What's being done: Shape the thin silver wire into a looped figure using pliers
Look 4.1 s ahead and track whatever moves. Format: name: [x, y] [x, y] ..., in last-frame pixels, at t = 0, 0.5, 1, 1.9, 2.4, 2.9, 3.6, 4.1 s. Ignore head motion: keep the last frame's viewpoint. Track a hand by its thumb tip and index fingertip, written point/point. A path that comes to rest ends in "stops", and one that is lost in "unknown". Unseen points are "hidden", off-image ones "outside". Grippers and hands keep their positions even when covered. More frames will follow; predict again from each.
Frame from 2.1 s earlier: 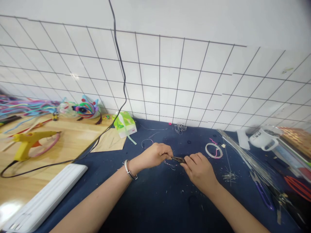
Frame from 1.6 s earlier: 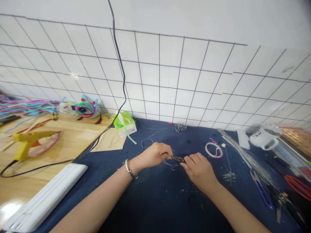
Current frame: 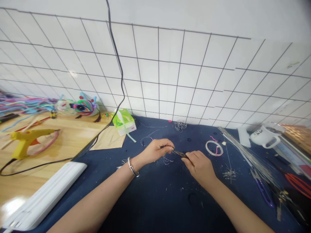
pliers with yellow and black handles: [183, 155] [188, 151] [183, 153] [184, 165] stops
looped silver wire figure: [169, 158] [176, 144] [173, 141] [179, 147] [179, 146] [172, 141] [172, 142] [174, 144]
left hand: [172, 148]/[175, 149] [176, 149]/[178, 149] [175, 148]/[178, 145] [181, 157]/[183, 161] [179, 156]/[181, 160] [173, 151]/[178, 151] [174, 151]/[178, 153] [175, 154]/[180, 156]
right hand: [185, 159]/[186, 158] [189, 154]/[188, 153] [185, 156]/[183, 156] [186, 156]/[187, 163] [185, 155]/[184, 162] [181, 151]/[180, 157] [181, 150]/[181, 156] [182, 149]/[181, 154]

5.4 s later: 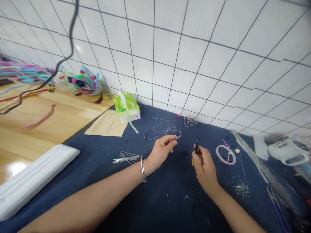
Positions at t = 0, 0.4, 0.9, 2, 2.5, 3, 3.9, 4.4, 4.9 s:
pliers with yellow and black handles: [197, 150] [191, 156] [188, 154] [187, 154] [188, 154] [188, 153] stops
looped silver wire figure: [173, 132] [174, 134] [176, 136] [176, 138] [172, 139] [174, 139] [177, 139] [181, 140] [181, 142]
left hand: [176, 142]/[178, 138] [178, 143]/[179, 140] [181, 147]/[182, 143] [181, 148]/[182, 144] [180, 148]/[180, 146] [181, 149]/[180, 147] [181, 147]/[182, 147] [180, 146]/[182, 148] [178, 150]/[181, 154]
right hand: [197, 156]/[195, 148] [188, 160]/[187, 152] [187, 160]/[188, 154] [188, 159]/[187, 154] [186, 160]/[188, 153] [187, 159]/[188, 153] [187, 158]/[188, 153] [193, 157]/[195, 147] [194, 158]/[193, 148]

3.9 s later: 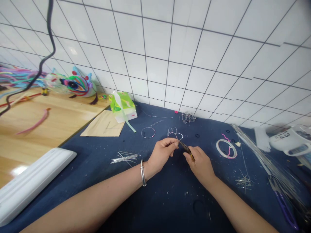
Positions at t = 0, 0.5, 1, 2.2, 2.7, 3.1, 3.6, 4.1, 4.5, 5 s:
looped silver wire figure: [174, 135] [178, 135] [179, 138] [179, 139] [181, 137] [173, 147] [169, 157] [168, 156] [168, 155] [170, 153]
left hand: [178, 143]/[180, 143] [177, 142]/[180, 144] [176, 146]/[179, 150] [175, 149]/[178, 153] [180, 145]/[184, 146] [178, 140]/[181, 126] [174, 151]/[174, 147] [175, 147]/[175, 143] [178, 141]/[178, 142] [177, 139]/[177, 141]
right hand: [186, 154]/[187, 149] [192, 152]/[194, 142] [193, 153]/[191, 143] [194, 155]/[191, 146] [192, 152]/[192, 145] [190, 155]/[188, 150] [187, 159]/[185, 156] [187, 157]/[186, 154] [187, 156]/[186, 154] [188, 156]/[187, 150]

